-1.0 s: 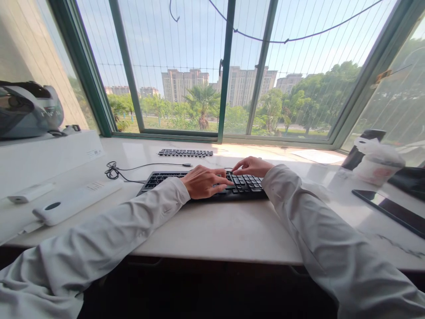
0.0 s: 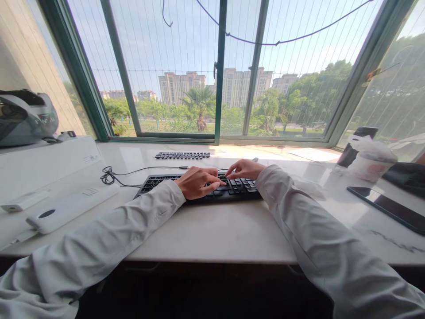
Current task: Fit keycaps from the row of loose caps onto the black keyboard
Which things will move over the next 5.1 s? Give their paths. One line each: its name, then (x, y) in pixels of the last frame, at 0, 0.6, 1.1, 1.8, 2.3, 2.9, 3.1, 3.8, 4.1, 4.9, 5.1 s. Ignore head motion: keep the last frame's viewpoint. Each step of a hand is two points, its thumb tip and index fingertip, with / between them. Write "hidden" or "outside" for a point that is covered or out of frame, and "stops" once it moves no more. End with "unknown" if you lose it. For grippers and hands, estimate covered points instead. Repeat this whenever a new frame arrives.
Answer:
left hand: (219, 184)/(225, 186) (218, 175)/(223, 172) (218, 183)/(221, 183) (218, 183)/(222, 184) (216, 184)/(222, 186) (217, 184)/(218, 188) (216, 184)/(217, 188) (214, 185)/(221, 186) (211, 180)/(219, 179) (193, 165)/(196, 166) (190, 161)/(191, 163)
right hand: (227, 179)/(226, 177) (227, 182)/(227, 180) (227, 185)/(225, 182) (227, 186)/(225, 182) (226, 186)/(225, 182) (227, 185)/(226, 181) (227, 185)/(226, 182) (226, 186)/(226, 183) (222, 179)/(223, 177) (228, 170)/(227, 170) (233, 171)/(231, 171)

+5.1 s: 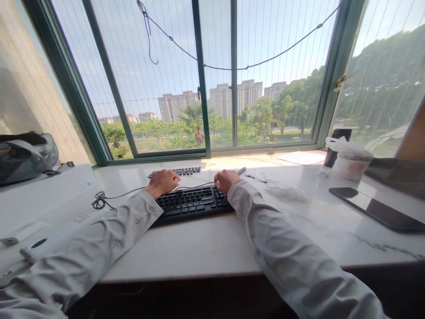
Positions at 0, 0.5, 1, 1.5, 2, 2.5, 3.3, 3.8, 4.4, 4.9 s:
left hand: (176, 179)/(178, 180) (192, 174)/(196, 171) (194, 175)/(193, 173) (196, 175)/(193, 174) (202, 169)/(202, 168) (199, 180)/(197, 178) (196, 182)/(196, 179) (199, 182)/(195, 176) (197, 186)/(195, 177) (197, 188)/(197, 179)
right hand: (217, 184)/(216, 184) (217, 182)/(217, 180) (216, 181)/(216, 180) (216, 181)/(216, 180) (211, 178)/(213, 177) (202, 180)/(203, 177) (198, 179)/(201, 179) (198, 179)/(200, 178) (199, 184)/(199, 179) (199, 186)/(200, 181)

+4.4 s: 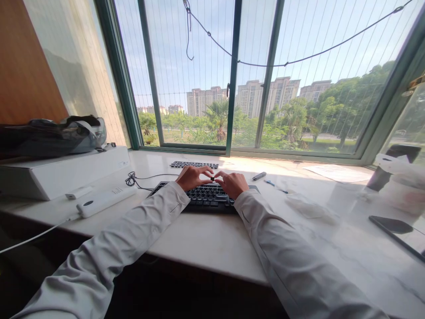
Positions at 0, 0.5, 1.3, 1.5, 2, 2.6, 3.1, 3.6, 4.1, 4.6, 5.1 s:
small black keycap: (212, 178) (213, 180) (212, 184) (212, 184) (212, 185) (214, 189) (214, 193) (213, 196) (211, 196) hidden hidden
left hand: (213, 182)/(212, 173) (213, 184)/(214, 176) (212, 190)/(213, 183) (213, 189)/(213, 182) (213, 189)/(213, 183) (213, 191)/(212, 189) (213, 194)/(213, 192) (211, 195)/(212, 193) (209, 194)/(210, 196) (212, 194)/(210, 197) (213, 193)/(209, 195)
right hand: (215, 180)/(216, 176) (215, 183)/(217, 178) (214, 188)/(215, 182) (214, 187)/(216, 181) (214, 188)/(215, 183) (214, 190)/(215, 189) (215, 195)/(215, 191) stops

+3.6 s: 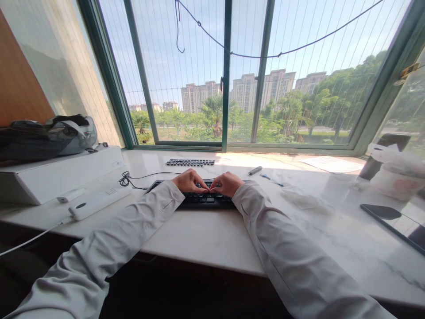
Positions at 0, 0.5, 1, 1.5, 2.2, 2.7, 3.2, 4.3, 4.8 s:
left hand: (207, 192)/(208, 190) (205, 191)/(207, 193) (207, 190)/(206, 193) (208, 190)/(205, 192) (209, 191)/(206, 194) (206, 190)/(209, 192) (205, 187)/(202, 191) (203, 185)/(199, 188) (203, 184)/(200, 188)

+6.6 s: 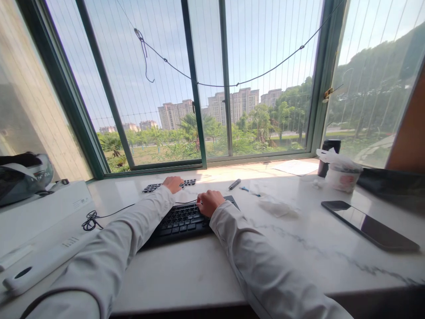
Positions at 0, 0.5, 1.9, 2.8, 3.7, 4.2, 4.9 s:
left hand: (183, 188)/(185, 184) (184, 188)/(185, 186) (183, 202)/(184, 198) (177, 209)/(179, 202) (179, 210)/(181, 201) (178, 211)/(179, 202) (179, 213)/(180, 205)
right hand: (197, 205)/(199, 203) (197, 205)/(199, 203) (193, 207)/(195, 205) (187, 210)/(192, 207) (184, 206)/(189, 199) (183, 207)/(187, 199) (182, 208)/(187, 202)

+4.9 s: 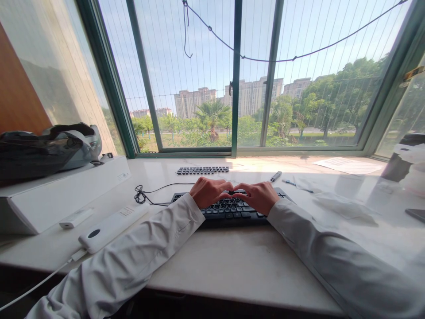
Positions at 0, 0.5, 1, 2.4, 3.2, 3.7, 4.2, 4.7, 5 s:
small black keycap: (231, 191) (232, 194) (232, 193) (234, 204) (233, 205) (234, 205) hidden hidden hidden
left hand: (233, 198)/(231, 190) (230, 197)/(230, 193) (231, 197)/(231, 192) (232, 204)/(231, 205) (232, 204)/(232, 206) (231, 203)/(231, 207) (224, 203)/(234, 206) (226, 203)/(227, 205) (229, 205)/(226, 207)
right hand: (234, 193)/(235, 188) (235, 195)/(234, 190) (235, 194)/(235, 189) (235, 203)/(236, 202) (235, 203)/(236, 202) (236, 204)/(236, 202) (235, 204)/(236, 204) (237, 204)/(240, 206) (240, 208)/(243, 213)

